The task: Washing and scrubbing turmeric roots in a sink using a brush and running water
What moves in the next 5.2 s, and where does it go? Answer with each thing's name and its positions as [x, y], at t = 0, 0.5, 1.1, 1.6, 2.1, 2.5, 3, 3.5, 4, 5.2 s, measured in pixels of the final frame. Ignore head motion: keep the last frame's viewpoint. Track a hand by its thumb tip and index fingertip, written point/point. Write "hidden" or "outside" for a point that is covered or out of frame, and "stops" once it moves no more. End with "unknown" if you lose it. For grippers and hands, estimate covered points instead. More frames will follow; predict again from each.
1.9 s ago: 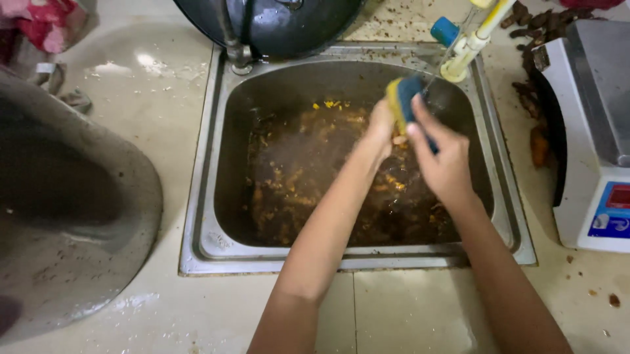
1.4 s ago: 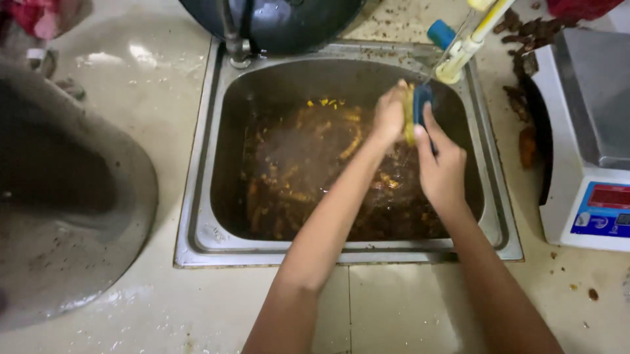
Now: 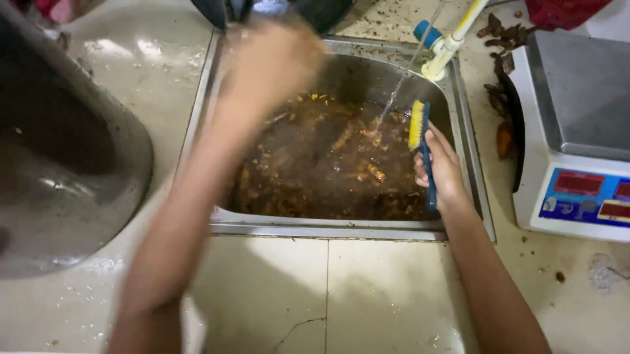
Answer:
blue scrub brush with yellow bristles: [422, 143] [426, 147] [421, 146] [413, 147] [413, 97] [412, 80] [398, 86] [433, 76] [423, 105] [433, 98]
long ridged turmeric root: hidden hidden hidden [383, 116] [396, 115] [394, 117] [390, 108] [398, 91] [396, 92] [386, 101]
left hand: [339, 82]/[327, 90] [301, 76]/[300, 85] [343, 149]/[342, 135] [381, 132]/[383, 112] [397, 117]/[396, 98] [394, 122]/[393, 96] [391, 108]/[388, 86] [387, 106]/[391, 83] [386, 104]/[387, 78] [392, 113]/[394, 99]
right hand: [429, 131]/[426, 120] [431, 134]/[425, 125] [425, 133]/[420, 124] [415, 146]/[419, 128] [406, 103]/[415, 80] [403, 100]/[410, 74] [393, 108]/[401, 80] [432, 79]/[442, 59] [422, 115]/[434, 91] [427, 115]/[438, 91]

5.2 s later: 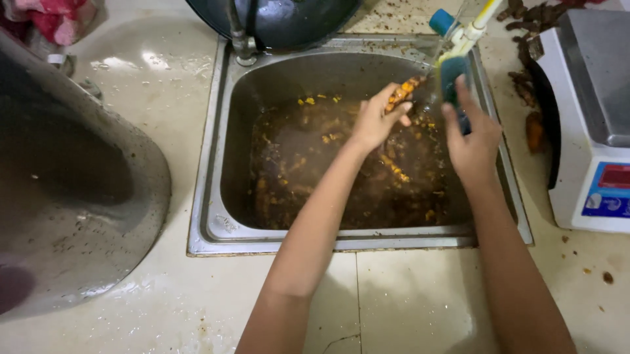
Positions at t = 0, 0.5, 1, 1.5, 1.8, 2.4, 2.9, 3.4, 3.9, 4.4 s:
blue scrub brush with yellow bristles: [454, 88] [428, 100] [448, 93] [454, 94] [442, 95] [454, 91] [464, 85] [473, 83] [469, 86] [469, 87]
long ridged turmeric root: [402, 94] [403, 101] [407, 96] [411, 101] [408, 104] [413, 107] [421, 100] [430, 102] [428, 111] [428, 111]
left hand: [409, 107]/[410, 91] [410, 109]/[413, 99] [410, 118]/[407, 91] [413, 116]/[417, 91] [416, 118]/[417, 95] [406, 123]/[418, 99] [427, 104]/[426, 96] [417, 102]/[426, 97] [420, 111]/[423, 110] [404, 112]/[415, 111]
right hand: [448, 106]/[459, 80] [434, 113]/[437, 88] [448, 109]/[457, 82] [453, 111]/[457, 86] [445, 113]/[451, 85] [435, 102]/[467, 67] [443, 95]/[476, 68] [445, 95]/[485, 67] [440, 97]/[478, 69] [443, 97]/[479, 70]

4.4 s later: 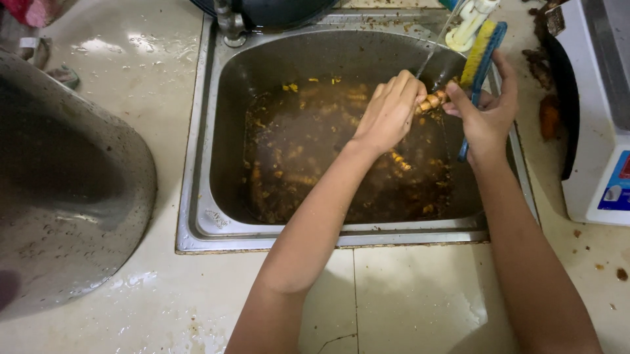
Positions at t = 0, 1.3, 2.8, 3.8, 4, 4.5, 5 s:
blue scrub brush with yellow bristles: [479, 73] [487, 69] [462, 72] [460, 75] [459, 77] [469, 75] [462, 74]
long ridged turmeric root: [433, 99] [436, 98] [419, 111] [423, 114] [422, 115] [430, 107] [417, 116]
left hand: [407, 101]/[420, 100] [405, 94]/[412, 97] [424, 98]/[433, 111] [434, 105]/[433, 101] [430, 103]/[427, 104] [421, 92]/[421, 95] [422, 99]/[430, 114]
right hand: [450, 85]/[492, 53] [456, 82]/[500, 51] [443, 91]/[473, 51] [442, 94]/[471, 56] [440, 96]/[469, 58] [446, 93]/[478, 62] [444, 96]/[472, 58]

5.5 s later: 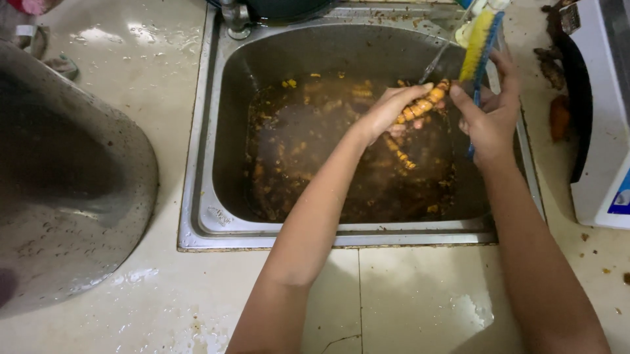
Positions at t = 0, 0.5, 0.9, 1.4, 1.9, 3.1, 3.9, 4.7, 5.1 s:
blue scrub brush with yellow bristles: [479, 64] [469, 66] [467, 66] [461, 70] [460, 64] [433, 122] [490, 113] [466, 106] [491, 56]
long ridged turmeric root: [423, 103] [422, 109] [419, 108] [423, 111] [423, 106] [398, 105] [438, 69] [420, 68] [440, 84]
left hand: [429, 86]/[441, 103] [433, 93]/[438, 114] [431, 90]/[435, 114] [432, 95]/[431, 116] [418, 92]/[435, 90] [382, 117]/[381, 104] [432, 89]/[438, 54] [413, 65]/[430, 59] [430, 78]/[437, 71]
right hand: [454, 85]/[488, 52] [445, 93]/[479, 53] [445, 96]/[476, 56] [439, 98]/[470, 57] [454, 88]/[471, 56] [444, 139]/[446, 115] [491, 114]/[499, 95] [457, 127]/[476, 94] [484, 66]/[504, 42]

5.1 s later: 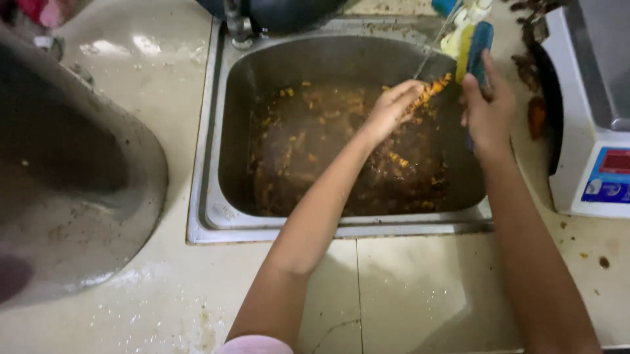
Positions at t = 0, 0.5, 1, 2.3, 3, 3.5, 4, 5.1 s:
blue scrub brush with yellow bristles: [474, 67] [476, 63] [471, 62] [437, 74] [438, 74] [446, 71] [414, 79] [419, 77]
long ridged turmeric root: [428, 93] [424, 101] [418, 93] [409, 82] [411, 83] [405, 89] hidden hidden
left hand: [419, 88]/[425, 81] [418, 93]/[428, 110] [415, 80]/[428, 107] [405, 77]/[408, 64] [409, 76]/[411, 63] [402, 72]/[414, 70] [303, 74]/[319, 53] [395, 143]/[402, 129]
right hand: [468, 76]/[486, 54] [443, 87]/[491, 55] [446, 82]/[485, 51] [414, 97]/[448, 55] [418, 96]/[449, 56] [431, 93]/[459, 57] [410, 95]/[418, 74] [420, 92]/[418, 64]

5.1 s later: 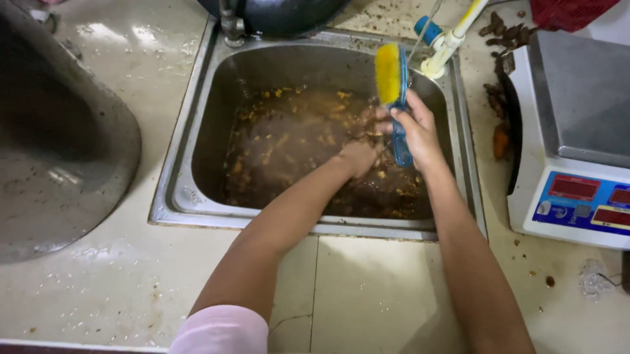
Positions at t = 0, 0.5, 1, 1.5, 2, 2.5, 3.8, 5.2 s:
blue scrub brush with yellow bristles: [394, 93] [388, 102] [393, 102] [394, 127] [408, 102] [382, 130] [411, 130] [408, 93]
slender tapered turmeric root: hidden [379, 127] [387, 90] [390, 101] [390, 105] [380, 99] [377, 88] [396, 108]
left hand: [373, 157]/[381, 144] [380, 113]/[376, 99] [386, 108]/[382, 91] [383, 109]/[384, 90] [387, 108]/[388, 87] [381, 115]/[377, 90] [376, 101]/[375, 73] [396, 111]/[398, 113]
right hand: [394, 107]/[394, 81] [387, 114]/[388, 85] [386, 134]/[387, 102] [389, 138]/[394, 108] [405, 99]/[416, 74] [380, 134]/[386, 101] [409, 132]/[419, 106] [409, 94]/[413, 86]

